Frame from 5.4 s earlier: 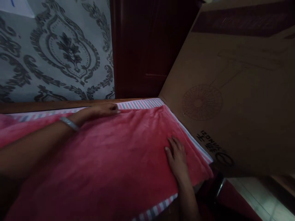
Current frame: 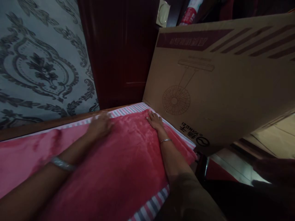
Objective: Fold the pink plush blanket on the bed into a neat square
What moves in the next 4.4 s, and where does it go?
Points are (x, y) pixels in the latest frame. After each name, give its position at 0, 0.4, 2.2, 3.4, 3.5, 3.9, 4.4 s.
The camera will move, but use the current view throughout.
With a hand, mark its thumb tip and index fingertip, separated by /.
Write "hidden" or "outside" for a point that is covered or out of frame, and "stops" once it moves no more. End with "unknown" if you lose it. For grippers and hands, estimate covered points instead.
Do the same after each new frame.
pink plush blanket: (97, 169) (91, 159) (94, 175) (74, 198) (72, 198) (76, 194) (74, 196)
left hand: (113, 122)/(112, 115) (146, 127)/(142, 119) unknown

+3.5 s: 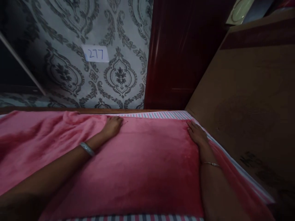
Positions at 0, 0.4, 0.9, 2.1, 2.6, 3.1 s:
pink plush blanket: (115, 163) (117, 161) (116, 162) (119, 158) (124, 150) (122, 150)
left hand: (123, 124)/(124, 123) (110, 115)/(111, 116) (110, 116)/(110, 118) (132, 126)/(130, 118) (133, 124)/(132, 116) (133, 124)/(132, 116)
right hand: (188, 128)/(186, 122) (188, 128)/(187, 122) (193, 127)/(196, 124) (196, 128)/(198, 130) (216, 144)/(219, 148) (223, 152)/(225, 156)

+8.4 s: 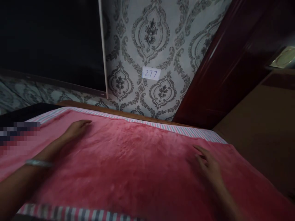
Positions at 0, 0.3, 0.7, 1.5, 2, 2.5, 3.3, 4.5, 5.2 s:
pink plush blanket: (136, 163) (138, 160) (140, 158) (135, 157) (120, 157) (121, 151) (123, 154) (145, 153) (161, 157)
left hand: (91, 123)/(92, 121) (106, 118)/(105, 117) (106, 117)/(103, 118) (106, 116)/(104, 118) (81, 115)/(81, 112) (71, 109)/(66, 111) (98, 117)/(98, 119) (136, 122)/(138, 118) (165, 138)/(166, 131)
right hand: (196, 155)/(193, 148) (174, 136)/(171, 133) (172, 134)/(170, 131) (173, 132)/(171, 132) (146, 138)/(144, 131) (146, 138)/(144, 131) (148, 134)/(147, 128) (165, 127)/(165, 127) (190, 130)/(186, 129)

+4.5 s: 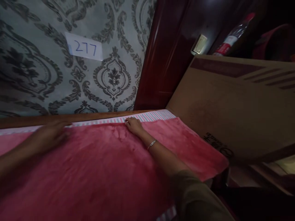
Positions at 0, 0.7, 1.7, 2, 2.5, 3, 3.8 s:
pink plush blanket: (106, 166) (128, 158) (137, 150) (138, 150) (138, 154) (126, 165) (106, 180)
left hand: (80, 133)/(84, 123) (128, 135)/(128, 127) (126, 136)/(126, 126) (126, 135)/(127, 126) (128, 134)/(127, 126) (130, 133)/(128, 125) (13, 170)/(11, 157)
right hand: (125, 123)/(125, 122) (149, 118)/(147, 118) (180, 115)/(177, 115) (181, 114)/(178, 115) (161, 122)/(161, 118) (159, 131)/(159, 124) (160, 137)/(159, 130)

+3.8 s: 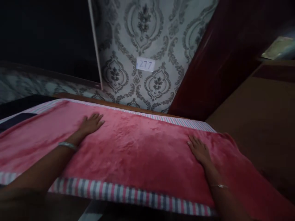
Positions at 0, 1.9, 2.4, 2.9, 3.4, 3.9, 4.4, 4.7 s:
pink plush blanket: (136, 150) hidden (158, 152) (154, 152) (150, 152) (148, 150) stops
right hand: (189, 142)/(189, 136) (187, 142)/(188, 137) (187, 142)/(188, 136) (154, 136)/(150, 135) (132, 111)/(128, 112) (153, 124)/(152, 120) (154, 119)/(157, 113) (157, 124)/(158, 118)

